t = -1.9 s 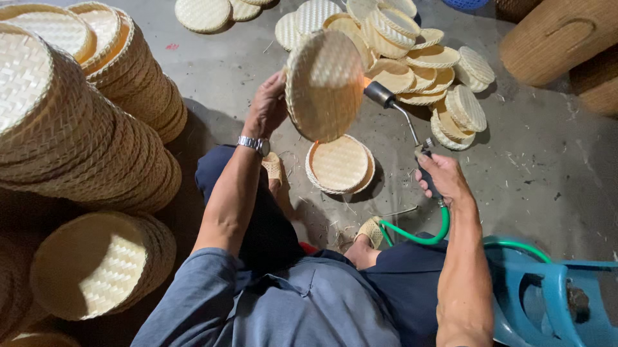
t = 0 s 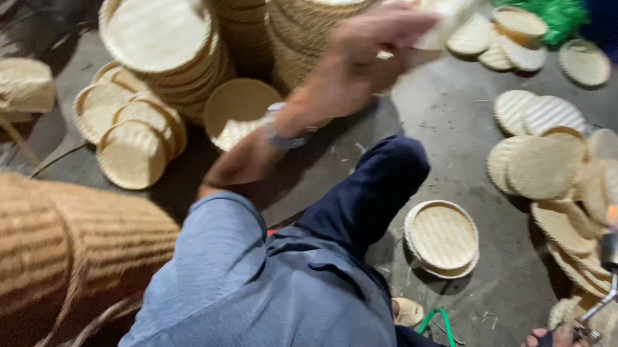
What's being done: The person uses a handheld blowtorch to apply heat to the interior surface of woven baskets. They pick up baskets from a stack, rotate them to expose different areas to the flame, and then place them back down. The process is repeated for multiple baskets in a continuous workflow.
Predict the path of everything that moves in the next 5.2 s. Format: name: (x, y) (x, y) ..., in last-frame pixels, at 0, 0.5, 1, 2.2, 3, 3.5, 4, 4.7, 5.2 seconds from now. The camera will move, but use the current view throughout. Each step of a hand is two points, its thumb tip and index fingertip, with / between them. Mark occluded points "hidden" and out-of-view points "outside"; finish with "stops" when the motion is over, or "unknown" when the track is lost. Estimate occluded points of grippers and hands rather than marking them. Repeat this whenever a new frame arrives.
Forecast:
blowtorch with green hose: hidden hidden (566, 331) outside outside (613, 291) (616, 304) (597, 311) (524, 261)
round woven bamboo basket: (425, 29) (244, 91) (254, 104) (246, 106) stops
round woven bamboo basket: (442, 236) (442, 236) (442, 236) (452, 233) (429, 227) (433, 235) (485, 220) (485, 191) (556, 126)
left hand: (416, 64)/(432, 27) (270, 135)/(269, 136) (268, 144)/(272, 140) (475, 218)/(487, 205) (435, 207)/(444, 196) (445, 210)/(439, 207) (470, 202)/(466, 200) (483, 153)/(487, 154) (503, 122)/(493, 118)

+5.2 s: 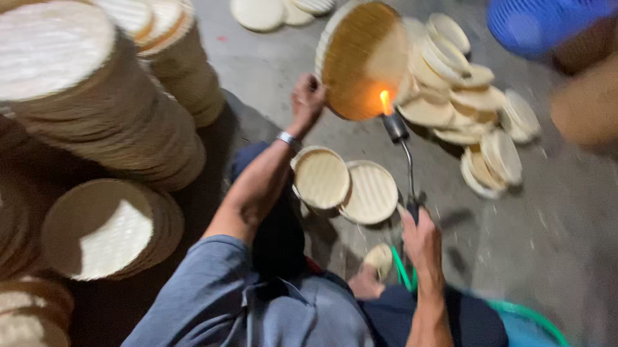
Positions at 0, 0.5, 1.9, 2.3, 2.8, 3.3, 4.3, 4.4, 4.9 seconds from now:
blowtorch with green hose: (410, 183) (402, 171) (424, 167) (441, 163) (450, 158) (440, 134) (439, 163) (458, 162) (480, 156)
round woven bamboo basket: (363, 60) (355, 50) (360, 54) (365, 63) (369, 74) (373, 92) (376, 78) (385, 83) (400, 140)
left hand: (325, 86)/(316, 87) (318, 82)/(311, 83) (317, 81)/(315, 81) (321, 84)/(317, 84) (324, 88)/(322, 88) (331, 94)/(327, 95) (330, 100)/(326, 99) (335, 110)/(332, 108) (350, 126)/(342, 112)
right hand: (402, 212)/(406, 221) (403, 199)/(402, 197) (420, 191)/(421, 202) (431, 189)/(432, 198) (438, 183)/(440, 194) (429, 163)/(432, 174) (419, 187)/(418, 193) (425, 177)/(425, 184) (433, 176)/(447, 177)

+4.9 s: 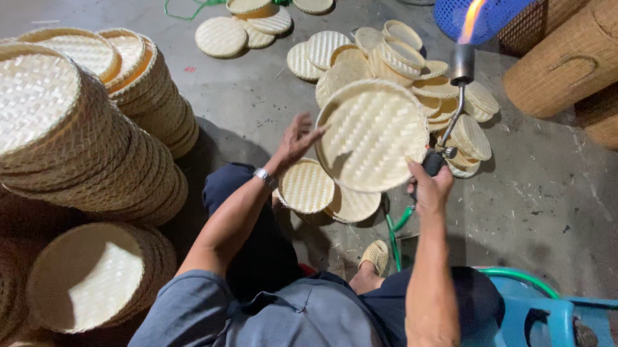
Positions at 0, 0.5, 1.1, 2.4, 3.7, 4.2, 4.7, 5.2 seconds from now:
blowtorch with green hose: (447, 135) (440, 152) (373, 180) (401, 154) (397, 180) (388, 164) (441, 186) (421, 196)
round woven bamboo basket: (372, 135) (357, 176) (322, 87) (322, 93) (330, 109) (333, 111) (336, 116) (308, 141)
left hand: (323, 132)/(313, 120) (322, 141)/(328, 138) (284, 111)/(283, 104) (282, 114)/(283, 112) (288, 120)/(289, 115) (291, 120)/(290, 112) (314, 135)/(307, 110) (315, 141)/(305, 138)
right hand: (409, 163)/(422, 161) (424, 177)/(425, 189) (377, 208)/(385, 214) (396, 175)/(399, 189) (399, 202)/(398, 215) (395, 188)/(394, 202) (432, 206)/(429, 218) (414, 215)/(413, 228)

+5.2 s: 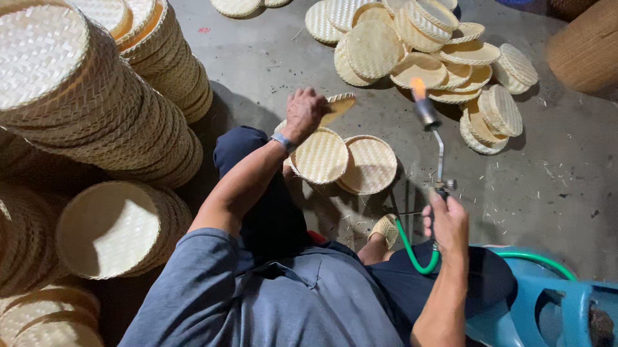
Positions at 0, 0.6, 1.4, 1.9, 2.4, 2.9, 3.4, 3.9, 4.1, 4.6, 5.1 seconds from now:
blowtorch with green hose: (439, 173) (403, 157) (445, 161) (435, 154) (433, 166) (406, 166) (394, 173) (422, 140) (411, 135) (398, 162) (409, 150)
round woven bamboo basket: (323, 111) (339, 107) (345, 78) (347, 81) (339, 61) (341, 66) (328, 47) (339, 87) (331, 93) (310, 78) (329, 100)
left hand: (331, 111)/(321, 107) (322, 88)/(324, 94) (293, 61)/(304, 62) (293, 68)/(302, 68) (281, 62)/(292, 60) (287, 66)/(295, 63) (279, 52)/(290, 42) (306, 74)/(320, 68) (317, 80)/(328, 75) (294, 61)/(303, 54) (307, 75)/(320, 70)
right hand: (430, 192)/(427, 205) (405, 181)/(403, 197) (442, 185)/(436, 192) (432, 179)/(426, 190) (427, 193)/(422, 203) (415, 188)/(413, 202) (405, 197)/(405, 214) (421, 165)/(419, 180) (417, 161)/(420, 180) (410, 185)/(416, 204) (415, 164)/(417, 181)

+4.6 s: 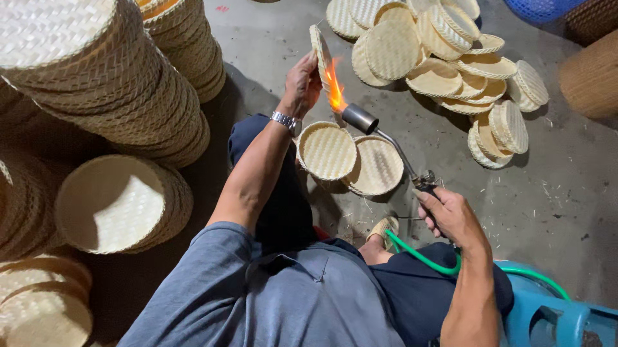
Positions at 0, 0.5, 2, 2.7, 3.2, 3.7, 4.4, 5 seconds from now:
blowtorch with green hose: (409, 169) (419, 158) (431, 161) (431, 157) (431, 155) (434, 152) (436, 147) (417, 139)
round woven bamboo basket: (326, 75) (344, 100) (185, 46) (94, 195) (99, 189) (79, 209) stops
round woven bamboo basket: (326, 150) (326, 150) (326, 150) (326, 150) (326, 150) (326, 150) (326, 150) (314, 138)
left hand: (313, 57)/(323, 51) (327, 72)/(340, 69) (132, 74)/(133, 52) (127, 228)/(129, 222) (130, 226)/(134, 215) (155, 182)/(128, 165) (308, 146)/(296, 142) (303, 142)/(300, 145)
right hand: (419, 193)/(423, 212) (424, 173)/(424, 190) (429, 178)/(428, 188) (426, 164)/(423, 175) (426, 164)/(422, 175) (428, 172)/(428, 182) (418, 169)/(419, 175) (402, 160)/(402, 168)

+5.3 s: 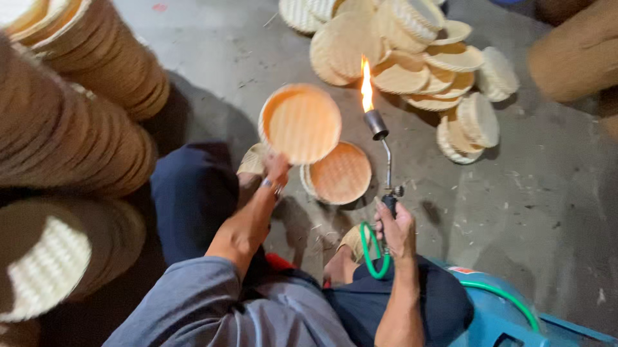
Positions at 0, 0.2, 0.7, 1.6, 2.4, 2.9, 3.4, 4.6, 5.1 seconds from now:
blowtorch with green hose: (389, 176) (371, 194) (375, 215) (396, 205) (383, 196) (372, 209) (403, 180) (392, 222) (363, 215)
round woven bamboo basket: (300, 123) (306, 82) (307, 72) (313, 108) (316, 119) (312, 107) (322, 106) (341, 176) (331, 142)
left hand: (285, 148)/(283, 148) (282, 120)/(282, 123) (265, 105)/(265, 97) (266, 128)/(266, 120) (272, 134)/(271, 125) (269, 131)/(268, 122) (282, 151)/(279, 143) (299, 164)/(304, 161) (287, 154)/(288, 144)
right hand: (379, 204)/(379, 212) (365, 222)/(366, 233) (367, 247)/(366, 253) (386, 234)/(387, 240) (371, 223)/(371, 230) (364, 237)/(363, 247) (366, 198)/(370, 204) (385, 247)/(385, 257) (354, 247)/(359, 254)

